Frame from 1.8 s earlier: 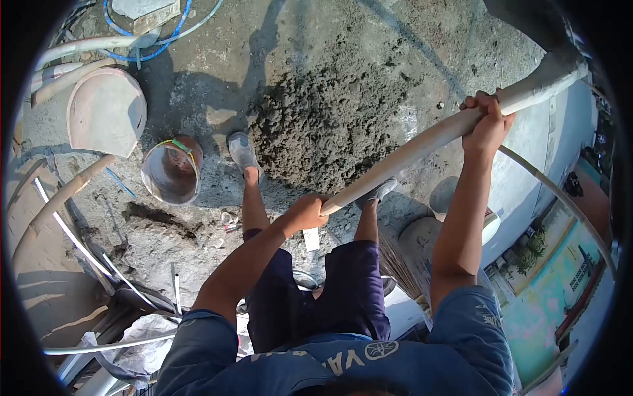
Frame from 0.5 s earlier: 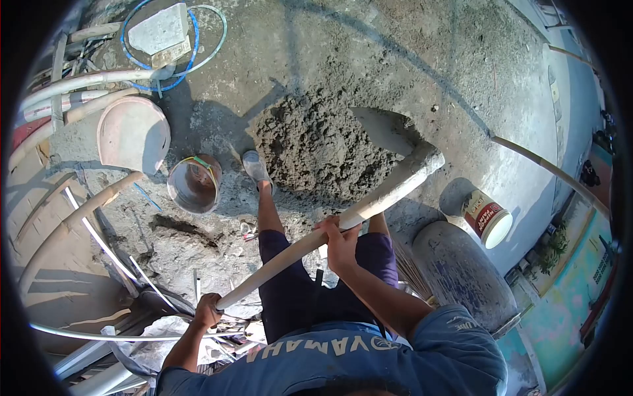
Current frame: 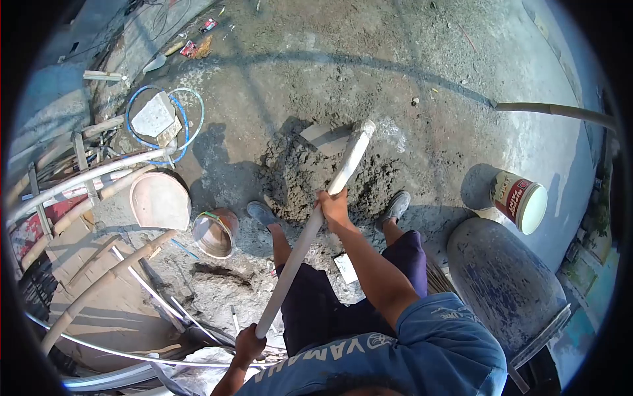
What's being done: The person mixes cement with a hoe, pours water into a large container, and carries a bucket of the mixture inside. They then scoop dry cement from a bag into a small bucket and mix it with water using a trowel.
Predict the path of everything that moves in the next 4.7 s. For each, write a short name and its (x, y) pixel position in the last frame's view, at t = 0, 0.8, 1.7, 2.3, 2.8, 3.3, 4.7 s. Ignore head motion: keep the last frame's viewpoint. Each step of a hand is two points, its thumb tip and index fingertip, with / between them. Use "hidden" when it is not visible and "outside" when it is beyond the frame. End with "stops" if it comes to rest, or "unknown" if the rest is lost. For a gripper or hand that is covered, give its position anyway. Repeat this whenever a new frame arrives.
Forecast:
hoe with wooden handle: (329, 198) (374, 125) hidden hidden hidden hidden hidden
left hand: (263, 336)/(259, 332) (339, 177)/(329, 160) unknown
right hand: (320, 189)/(330, 188) (558, 213)/(558, 212) outside unknown

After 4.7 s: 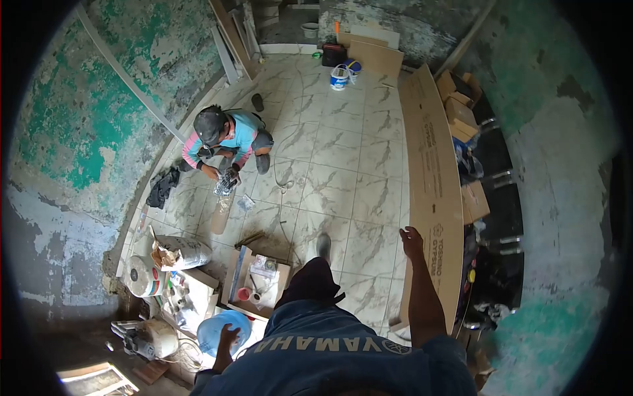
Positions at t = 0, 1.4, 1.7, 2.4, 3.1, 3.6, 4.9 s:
grey-green cement-stained bucket: (311, 30) (311, 30) (311, 30) (311, 29) (314, 26) (315, 30) (262, 18)
left hand: (240, 329)/(232, 322) (260, 56)/(259, 57) (260, 13)/(258, 14) (274, 18)/(272, 21) (276, 16)/(274, 19) (278, 22)/(276, 25) (274, 11)/(269, 16)
right hand: (400, 232)/(406, 229) (324, 35)/(328, 37) (321, 31)/(326, 32) (305, 30)/(306, 30) (319, 19)/(319, 23) (317, 25)/(319, 29) (274, 0)/(267, 1)

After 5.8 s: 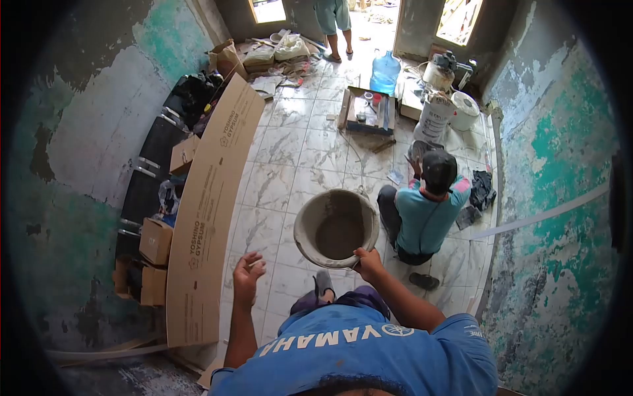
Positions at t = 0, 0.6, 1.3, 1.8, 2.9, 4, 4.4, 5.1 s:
grey-green cement-stained bucket: (336, 229) (342, 107) (340, 58) (359, 36) (384, 27) (375, 5) outside outside
left hand: (260, 264)/(256, 253) outside outside (289, 30)/(287, 29) (344, 2)/(343, 3) outside outside outside
right hand: (356, 251)/(359, 246) (350, 117)/(357, 117) (344, 62)/(348, 64) (357, 40)/(359, 43) (386, 26)/(389, 27) (379, 3)/(381, 3) outside outside

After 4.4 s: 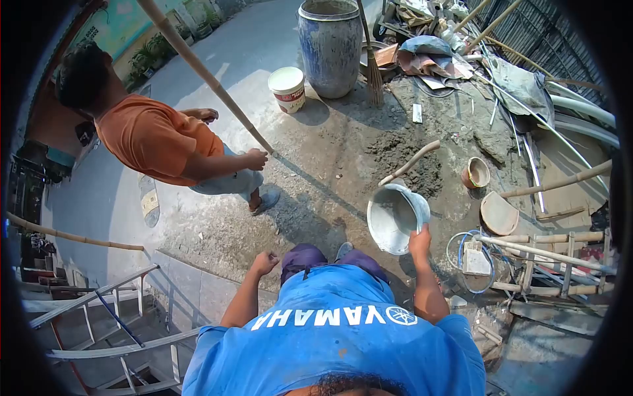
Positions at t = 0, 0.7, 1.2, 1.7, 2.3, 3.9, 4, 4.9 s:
grey-green cement-stained bucket: (398, 219) outside (324, 15) (336, 45) (336, 63) (334, 65) (330, 49) (326, 18)
left hand: (278, 259)/(273, 258) (283, 84)/(280, 85) (296, 28)/(293, 29) (304, 11)/(296, 9) (303, 13)/(296, 11) (304, 11)/(297, 9) (304, 11)/(297, 9) (287, 49)/(275, 54)
right hand: (414, 232)/(422, 226) outside (329, 6)/(329, 6) (344, 42)/(347, 43) (340, 58)/(343, 59) (345, 69)/(345, 67) (339, 50)/(341, 50) (340, 16)/(341, 18)

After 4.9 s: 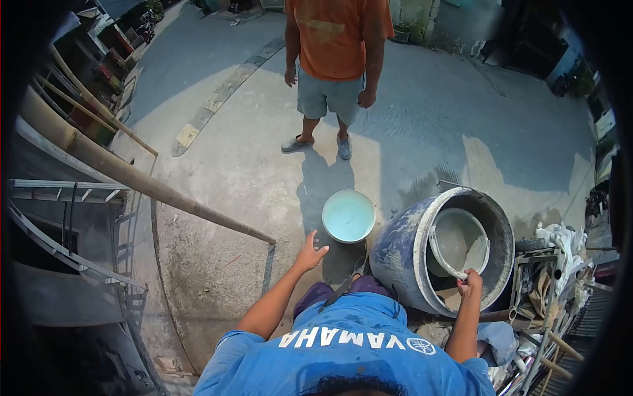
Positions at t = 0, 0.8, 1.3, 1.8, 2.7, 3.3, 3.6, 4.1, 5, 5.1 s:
grey-green cement-stained bucket: (458, 244) (216, 254) (119, 321) (139, 364) outside outside outside outside outside outside
left hand: (327, 248)/(313, 230) (181, 328)/(186, 311) (127, 334)/(136, 331) (142, 362)/(145, 364) outside outside outside outside outside outside
right hand: (468, 269)/(465, 272) (240, 281)/(240, 263) (119, 303)/(118, 302) (122, 344)/(125, 341) outside outside outside outside outside outside

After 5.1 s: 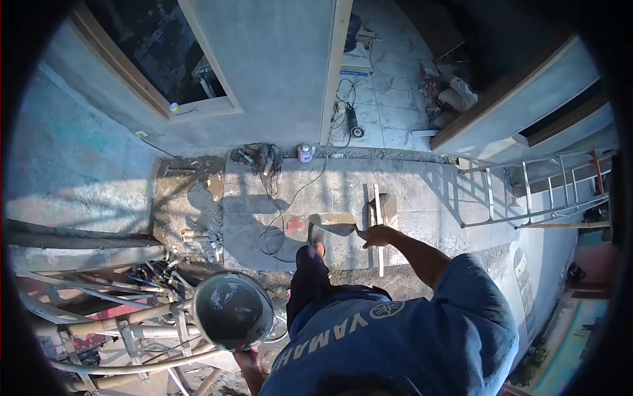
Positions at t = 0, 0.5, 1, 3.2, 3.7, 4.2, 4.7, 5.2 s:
grey-green cement-stained bucket: (233, 311) (321, 141) (421, 73) (485, 29) (490, 58) (485, 66) (479, 70) (494, 60)
metal trowel with wooden handle: (339, 224) (458, 246) (452, 163) (510, 54) (512, 90) (493, 91) (503, 83) (514, 78)
left hand: (241, 342)/(238, 333) (296, 163)/(301, 154) (407, 76)/(407, 76) (477, 20)/(479, 23) (486, 48)/(486, 50) (481, 56)/(480, 58) (475, 61)/(474, 63) (491, 50)/(490, 54)
right hand: (364, 249)/(364, 238) (442, 280)/(450, 275) (441, 183)/(441, 185) (503, 51)/(504, 53) (508, 87)/(509, 91) (493, 91)/(492, 92) (503, 82)/(501, 83) (513, 77)/(512, 78)

